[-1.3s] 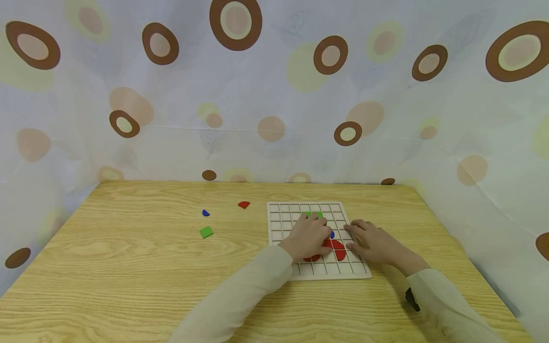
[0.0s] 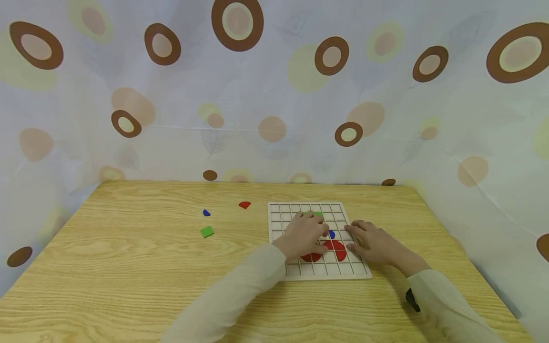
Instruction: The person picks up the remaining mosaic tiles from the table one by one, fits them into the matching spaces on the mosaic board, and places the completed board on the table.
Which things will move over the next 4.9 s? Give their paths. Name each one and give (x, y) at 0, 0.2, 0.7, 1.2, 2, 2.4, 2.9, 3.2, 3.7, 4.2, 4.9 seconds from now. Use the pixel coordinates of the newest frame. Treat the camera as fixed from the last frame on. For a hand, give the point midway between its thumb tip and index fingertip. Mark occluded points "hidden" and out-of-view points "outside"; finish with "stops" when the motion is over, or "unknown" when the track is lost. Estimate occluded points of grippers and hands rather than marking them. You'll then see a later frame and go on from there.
left hand: (330, 241) (323, 238) (303, 225) (283, 213) (260, 203) (255, 202) (252, 205) stops

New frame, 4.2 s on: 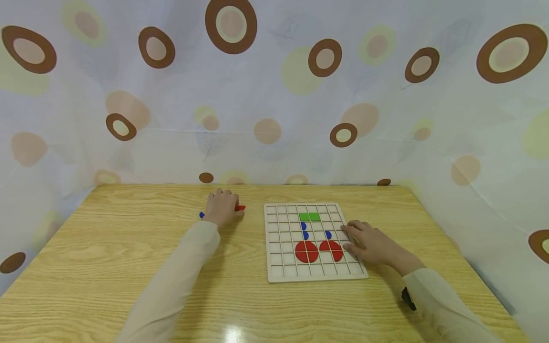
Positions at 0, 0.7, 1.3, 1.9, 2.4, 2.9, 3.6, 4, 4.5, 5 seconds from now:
red quarter-circle tile: (240, 209) (240, 210) (240, 212) (240, 212) (238, 212) (238, 214) (250, 219) (263, 227) (280, 235) (299, 243)
left hand: (247, 210) (247, 210) (250, 211) (250, 212) (247, 211) (249, 212) (260, 219) (273, 225) (289, 233) (307, 240)

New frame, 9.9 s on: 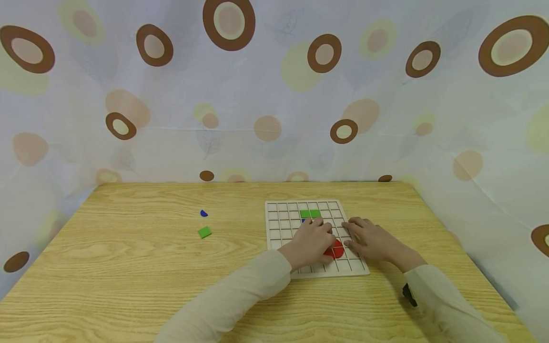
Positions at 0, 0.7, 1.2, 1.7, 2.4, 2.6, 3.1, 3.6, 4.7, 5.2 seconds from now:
left hand: (335, 249) (335, 248) (335, 249) (335, 248) (335, 247) (334, 247) (327, 240) (307, 234) (250, 216) (230, 210)

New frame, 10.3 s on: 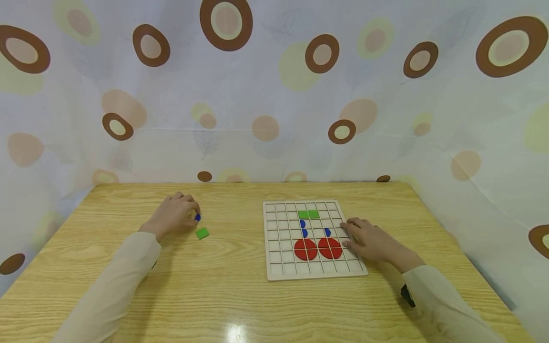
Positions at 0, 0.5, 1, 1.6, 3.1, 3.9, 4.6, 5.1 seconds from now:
blue semicircle tile: (197, 217) (207, 218) (228, 221) (253, 224) (309, 221) (321, 219) stops
left hand: (209, 217) (217, 217) (238, 220) (261, 223) (314, 221) (327, 218) stops

